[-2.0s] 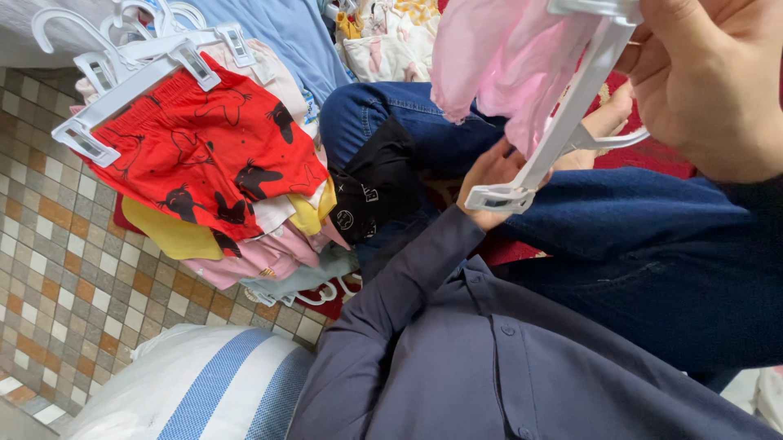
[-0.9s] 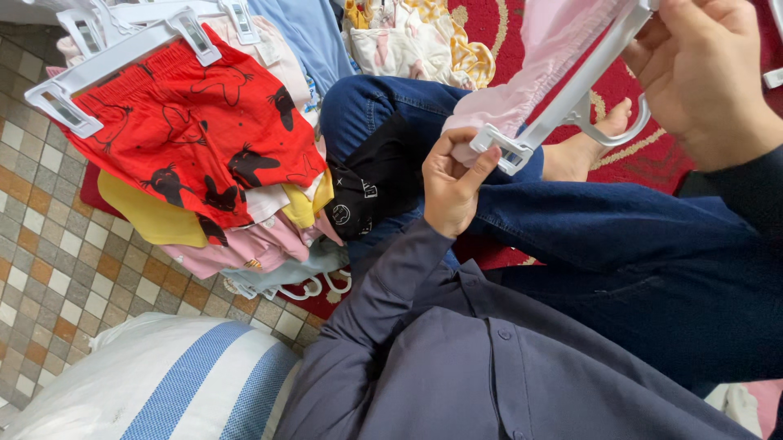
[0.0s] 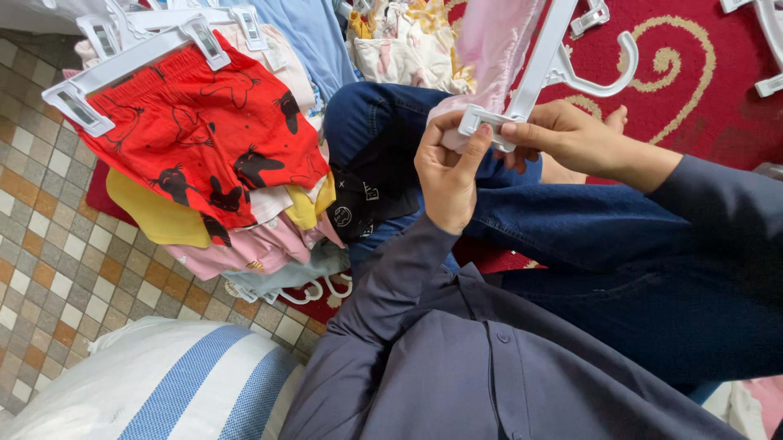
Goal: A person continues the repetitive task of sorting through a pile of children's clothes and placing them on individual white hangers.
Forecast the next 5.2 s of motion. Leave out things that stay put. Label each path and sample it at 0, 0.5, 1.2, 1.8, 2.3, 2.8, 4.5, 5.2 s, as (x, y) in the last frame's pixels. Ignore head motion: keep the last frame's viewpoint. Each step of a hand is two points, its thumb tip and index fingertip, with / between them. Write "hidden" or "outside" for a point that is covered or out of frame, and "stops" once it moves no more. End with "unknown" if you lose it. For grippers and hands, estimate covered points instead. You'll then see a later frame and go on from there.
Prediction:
pink baby shorts: (492, 55) (462, 58) (453, 64) (459, 77) (468, 84) (461, 86) hidden (204, 108)
white clip hanger: (544, 49) (538, 37) (520, 41) (535, 38) (538, 41) (525, 45) hidden (91, 50)
left hand: (492, 127)/(474, 114) (448, 120)/(414, 115) (473, 125)/(458, 125) (488, 138)/(462, 120) (517, 145)/(476, 113) (515, 171)/(473, 130) unknown
right hand: (507, 130)/(506, 160) (510, 113)/(499, 135) (520, 114)/(512, 110) (524, 106)/(518, 98) (525, 108)/(523, 96) (537, 92)/(525, 75) (553, 78)/(529, 68) (561, 52)/(536, 46)

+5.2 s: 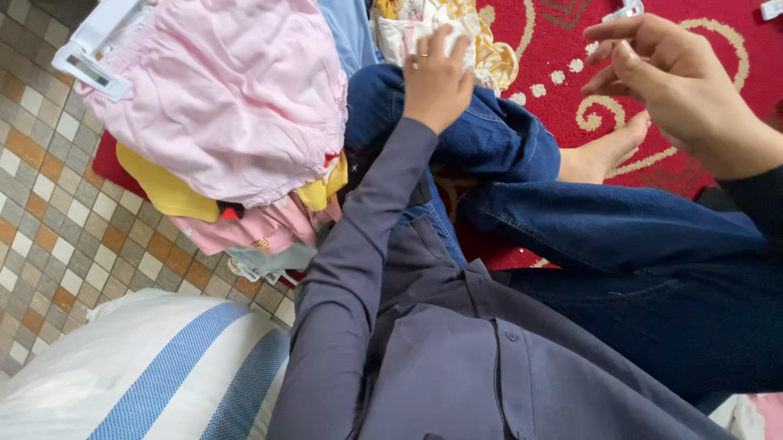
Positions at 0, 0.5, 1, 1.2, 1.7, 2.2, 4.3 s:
cream shorts with pink print: (416, 34) (430, 45) (505, 3) (543, 54) (548, 76) (502, 133) (544, 156)
left hand: (464, 68)/(461, 44) (477, 91)/(475, 89) (496, 34)/(504, 8) (522, 49)/(535, 8) (465, 80)/(417, 10) (456, 116)/(445, 89) (544, 143)/(539, 154)
right hand: (615, 46)/(587, 38) (612, 46)/(586, 43) (579, 82)/(576, 47) (555, 114)/(571, 62) (649, 45)/(643, 26) (557, 141)/(556, 122) unknown

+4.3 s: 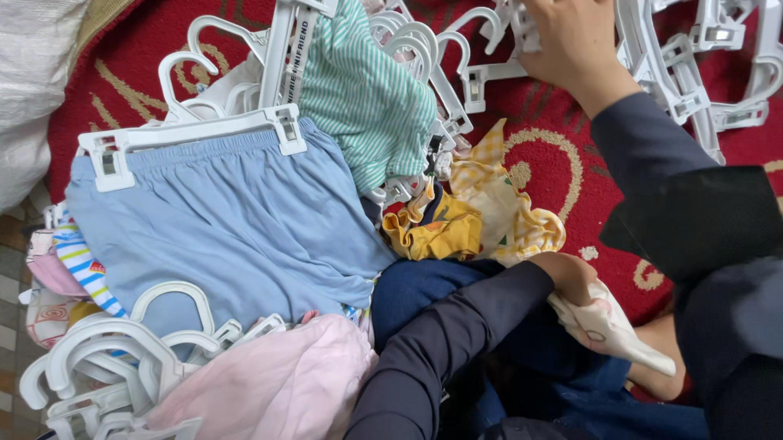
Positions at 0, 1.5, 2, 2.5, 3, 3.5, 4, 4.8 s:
cream shorts with pink print: (606, 324) (617, 328) (616, 321) (599, 305) (597, 270) outside outside outside
white clip hanger: hidden hidden (662, 95) (683, 98) outside outside outside outside
left hand: (602, 305)/(586, 288) (597, 294)/(594, 277) (613, 297)/(594, 274) (592, 273)/(574, 259) (590, 241)/(588, 231) outside outside outside

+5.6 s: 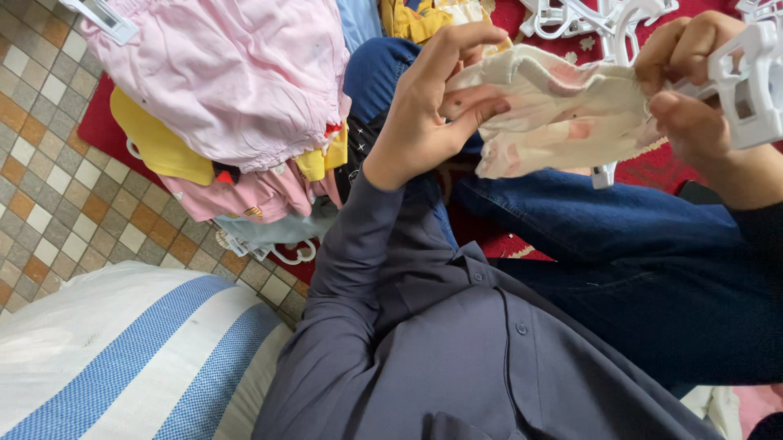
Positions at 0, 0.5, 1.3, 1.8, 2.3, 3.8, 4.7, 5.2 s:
cream shorts with pink print: (557, 112) (507, 111) (553, 128) (577, 85) (555, 83) (589, 102) (593, 77) (580, 79)
white clip hanger: (691, 98) (643, 108) (622, 87) (638, 72) (617, 86) (629, 89) (685, 88) (679, 91)
left hand: (508, 97)/(499, 44) (437, 73)/(441, 67) (551, 111)/(559, 106) (563, 70)/(555, 75) (548, 70)/(556, 56) (567, 92)/(590, 53) (558, 142)/(575, 154) (544, 132)/(541, 108)
right hand: (646, 102)/(691, 85) (586, 108)/(641, 95) (598, 86)/(619, 70) (630, 75)/(640, 25) (621, 83)/(640, 47) (614, 76)/(632, 59) outside unknown

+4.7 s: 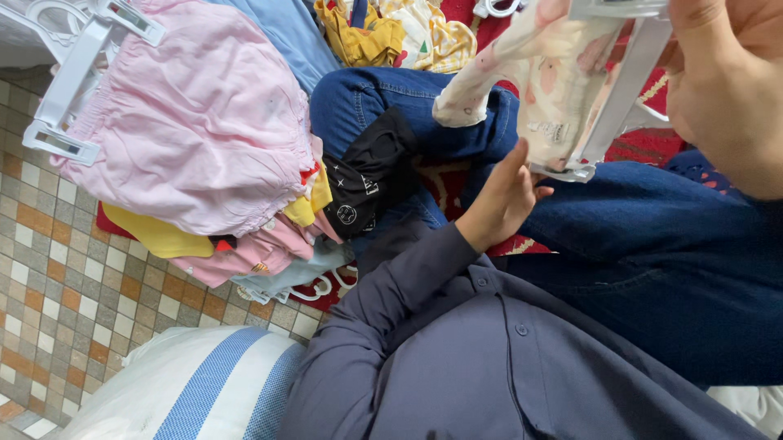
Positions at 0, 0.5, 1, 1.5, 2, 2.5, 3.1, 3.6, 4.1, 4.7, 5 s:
cream shorts with pink print: (538, 79) (533, 73) (521, 86) (545, 110) (539, 115) (529, 129) (540, 114) (538, 71) (531, 69) (527, 37) (458, 28)
white clip hanger: (624, 88) (625, 84) (627, 81) (595, 75) (610, 75) (584, 75) (602, 66) (629, 71) (620, 75) (621, 64) (534, 9)
left hand: (528, 142)/(551, 147) (511, 137)/(502, 111) (503, 132)/(491, 144) (542, 76)/(550, 69) (540, 85)/(546, 91) (540, 102)/(538, 82) (537, 78)/(502, 11) (529, 153)/(528, 119) (516, 130)/(523, 104) (480, 80)/(485, 53) (438, 56)/(438, 27)

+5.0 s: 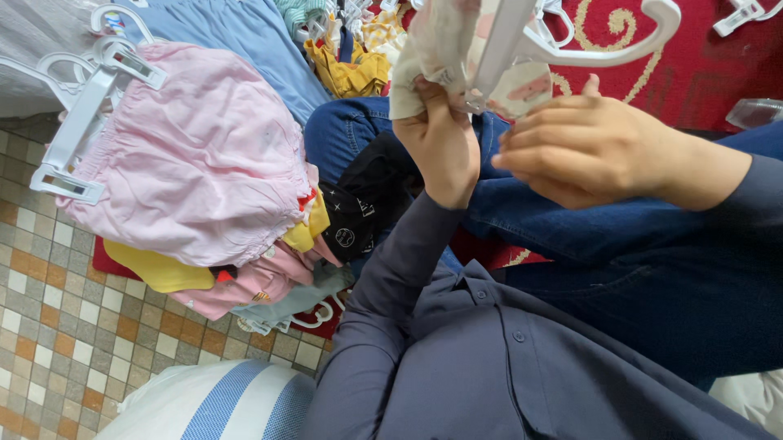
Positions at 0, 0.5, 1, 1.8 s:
cream shorts with pink print: (440, 51) (455, 60) (460, 84) (448, 82)
white clip hanger: (508, 31) (553, 38) (544, 50) (553, 55)
left hand: (424, 77)/(422, 52) (454, 89)/(460, 65) (486, 95)/(487, 87) (480, 109)/(450, 75)
right hand: (515, 175)/(498, 163) (518, 98)/(504, 96) (524, 114)/(513, 120) (537, 102)/(523, 86)

